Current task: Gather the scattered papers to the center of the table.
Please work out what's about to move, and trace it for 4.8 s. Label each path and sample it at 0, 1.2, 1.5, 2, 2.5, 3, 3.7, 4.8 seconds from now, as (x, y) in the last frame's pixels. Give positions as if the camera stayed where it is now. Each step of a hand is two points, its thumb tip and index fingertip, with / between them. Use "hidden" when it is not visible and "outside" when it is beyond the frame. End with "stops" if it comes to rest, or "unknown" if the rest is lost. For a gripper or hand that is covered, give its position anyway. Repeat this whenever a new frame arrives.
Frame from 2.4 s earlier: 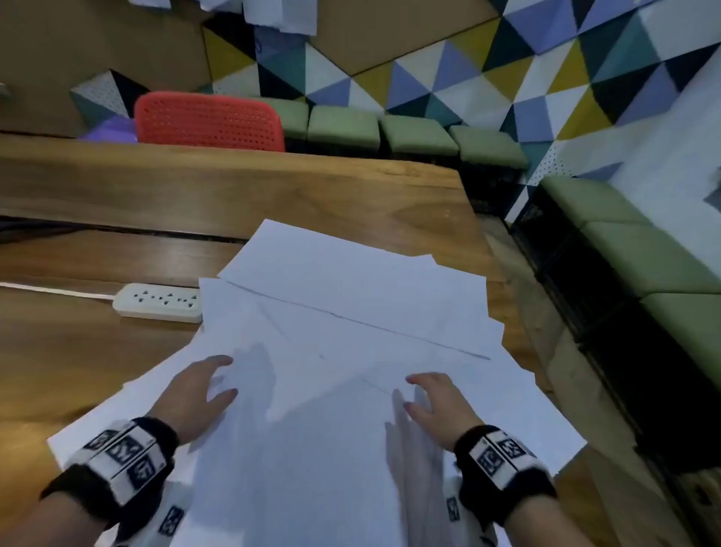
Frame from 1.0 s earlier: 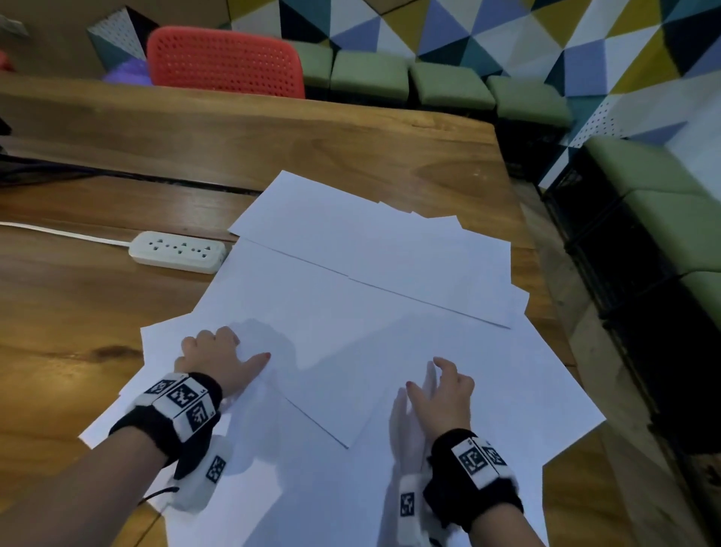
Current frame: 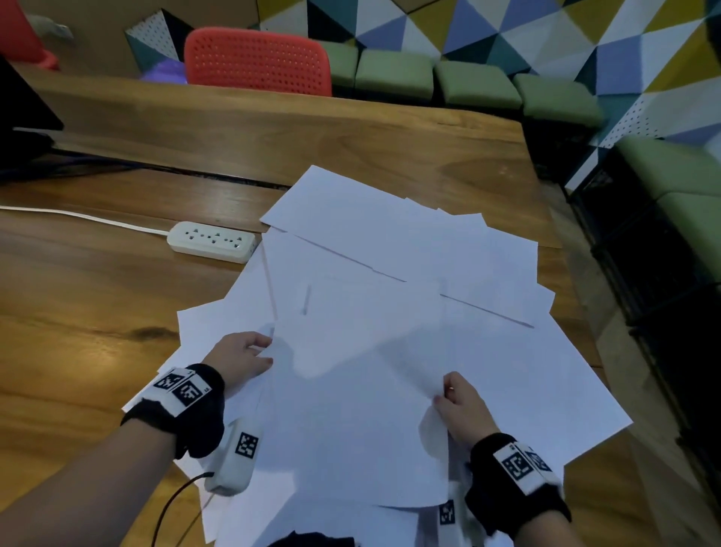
white paper sheets: (355, 378) (368, 379) (382, 386) (385, 387) (389, 403) (394, 388) (362, 380) (327, 307)
left hand: (271, 359)/(271, 345) (267, 362)/(260, 359) (283, 373)/(284, 353) (259, 375)/(271, 359) (276, 398)/(278, 393) (281, 417)/(288, 396) (303, 400)/(310, 367) (240, 318)/(243, 314)
right hand: (436, 397)/(440, 398) (510, 412)/(546, 401) (506, 416)/(543, 400) (516, 437)/(515, 423) (633, 437)/(612, 409) (587, 393)/(574, 363) (415, 390)/(426, 373) (419, 363)/(445, 332)

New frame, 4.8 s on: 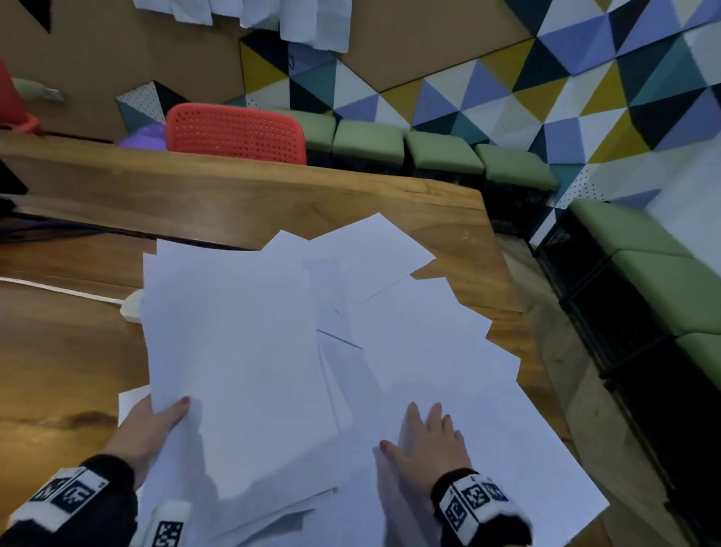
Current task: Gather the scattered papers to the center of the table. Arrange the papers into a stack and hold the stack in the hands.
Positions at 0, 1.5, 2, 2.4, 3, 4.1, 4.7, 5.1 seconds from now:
white paper sheets: (287, 383) (289, 438) (303, 432) (312, 428) (326, 457) (333, 467) (368, 454) (384, 448)
left hand: (189, 399)/(195, 393) (197, 433)/(204, 422) (218, 424)/(224, 415) (229, 418)/(233, 411) (236, 442)/(240, 435) (221, 452)/(226, 444) (200, 455)/(209, 442) (213, 461)/(223, 447)
right hand: (384, 444)/(412, 405) (405, 383)/(426, 357) (405, 397)/(412, 384) (408, 407)/(424, 390) (455, 467)/(473, 462) (449, 491)/(449, 496) (551, 480)/(550, 511) (562, 453)/(566, 482)

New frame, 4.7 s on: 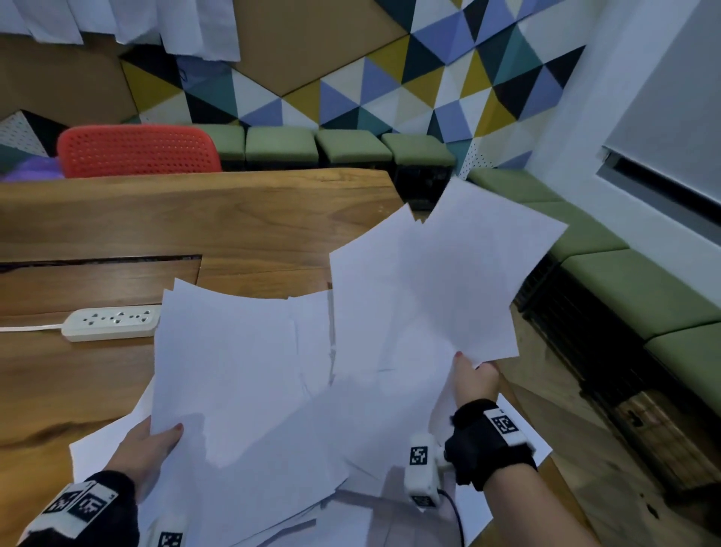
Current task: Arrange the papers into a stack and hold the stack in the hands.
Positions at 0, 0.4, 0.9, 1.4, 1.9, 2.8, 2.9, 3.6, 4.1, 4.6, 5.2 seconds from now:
white paper sheets: (327, 378) (337, 367) (336, 369) (328, 371) (322, 363) (319, 421) (316, 421) (307, 384) (296, 369) (297, 392) (307, 373)
left hand: (181, 425)/(187, 416) (195, 425)/(201, 416) (247, 388)/(254, 378) (239, 363)/(258, 369) (272, 393)/(272, 386) (238, 404)/(244, 398) (246, 406)/(247, 398) (249, 432)/(250, 407) (246, 428)/(241, 422) (248, 420)/(258, 399) (270, 382)/(266, 365)
right hand: (459, 354)/(459, 371) (458, 328)/(461, 343) (407, 365)/(419, 380) (392, 384)/(388, 385) (391, 368)/(389, 363) (415, 368)/(404, 365) (398, 371)/(388, 363) (371, 381)/(364, 369) (422, 345)/(377, 357) (355, 387)/(369, 385) (350, 413)/(347, 397)

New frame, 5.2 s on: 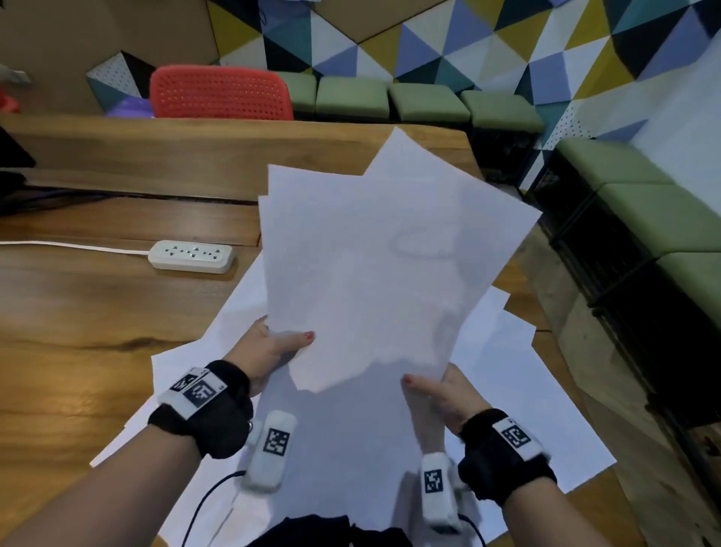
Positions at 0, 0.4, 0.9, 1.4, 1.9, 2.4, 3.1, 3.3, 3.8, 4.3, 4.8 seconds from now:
white paper sheets: (360, 333) (376, 357) (361, 374) (367, 370) (364, 368) (359, 373) (355, 344) (345, 331) (335, 333) (351, 328) (368, 371)
left hand: (325, 336)/(321, 317) (299, 347)/(293, 323) (246, 369)/(205, 340) (245, 344)/(206, 323) (260, 353)/(256, 347) (252, 354)/(241, 345) (164, 269)/(161, 274) (122, 230)/(128, 224) (155, 255)/(145, 243) (254, 305)/(244, 297) (308, 389)/(290, 366)
right hand: (399, 379)/(396, 363) (418, 366)/(417, 364) (437, 387)/(438, 376) (438, 389)/(441, 380) (439, 390)/(441, 382) (439, 391)/(440, 382) (435, 392)/(444, 389) (440, 390)/(448, 387) (438, 393)/(442, 386) (432, 395)/(440, 386) (435, 384)/(443, 377)

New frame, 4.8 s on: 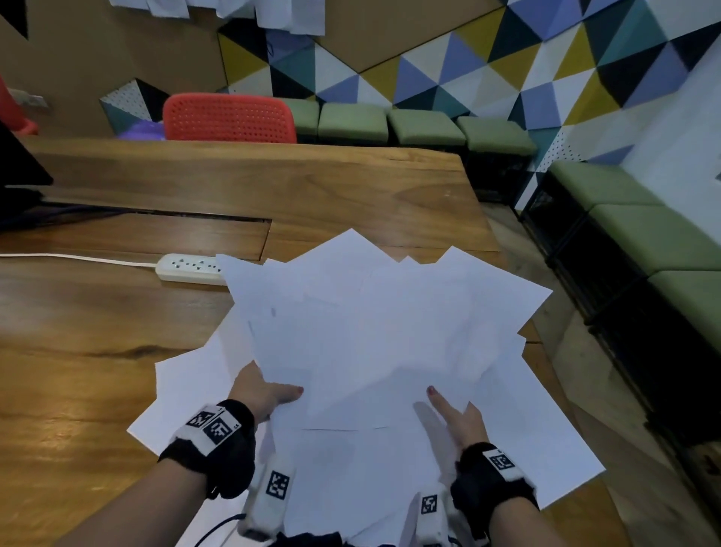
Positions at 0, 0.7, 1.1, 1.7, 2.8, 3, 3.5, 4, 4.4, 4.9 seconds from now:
white paper sheets: (366, 378) (356, 383) (363, 382) (361, 384) (361, 389) (367, 390) (375, 391) (356, 384) (358, 383) (355, 376)
left hand: (308, 393)/(291, 373) (235, 356)/(245, 345) (270, 334)/(286, 361) (253, 345)/(262, 362) (261, 363)/(250, 375) (278, 384)/(275, 368) (314, 402)/(310, 373) (196, 390)/(152, 385) (207, 380)/(171, 394) (209, 340)/(196, 323)
right hand: (430, 391)/(439, 386) (416, 413)/(454, 414) (420, 422)/(449, 421) (423, 407)/(436, 416) (416, 410)/(430, 408) (420, 405)/(431, 408) (416, 422)/(420, 410) (424, 400)/(463, 401) (414, 392)/(452, 400) (420, 403)/(459, 399)

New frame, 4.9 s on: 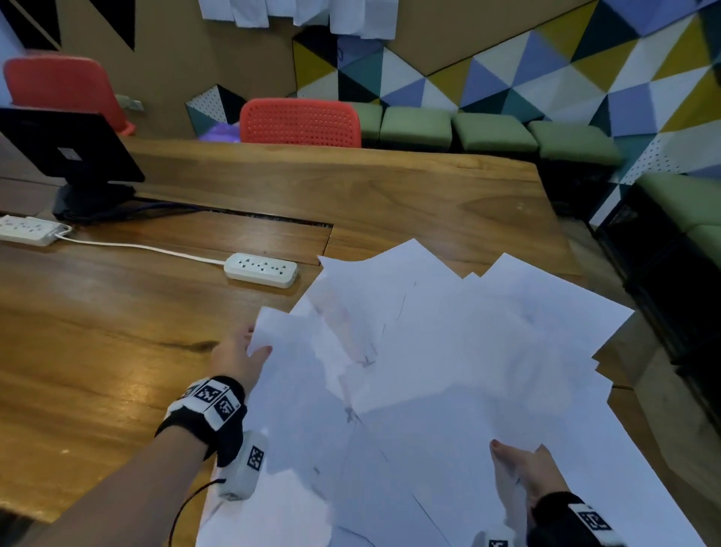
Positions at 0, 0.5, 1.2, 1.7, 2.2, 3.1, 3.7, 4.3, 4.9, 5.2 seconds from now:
white paper sheets: (411, 400) (415, 401) (418, 396) (406, 378) (386, 349) (433, 416) (422, 421) (434, 409) (439, 412) (440, 420)
left hand: (269, 344)/(257, 325) (278, 381)/(240, 377) (277, 370)/(279, 366) (233, 317)/(242, 315) (226, 266)/(231, 261) (366, 413)/(366, 392) (291, 422)/(303, 403) (357, 387)/(361, 368) (352, 364)/(362, 364) (337, 419)/(337, 418)
right hand: (481, 440)/(525, 441) (478, 433)/(529, 442) (490, 444)/(536, 446) (489, 446)/(534, 448) (495, 452)/(513, 446) (486, 449)/(497, 449) (496, 448)/(500, 452) (484, 445)/(491, 448) (482, 459)/(499, 452) (477, 458)/(488, 445)

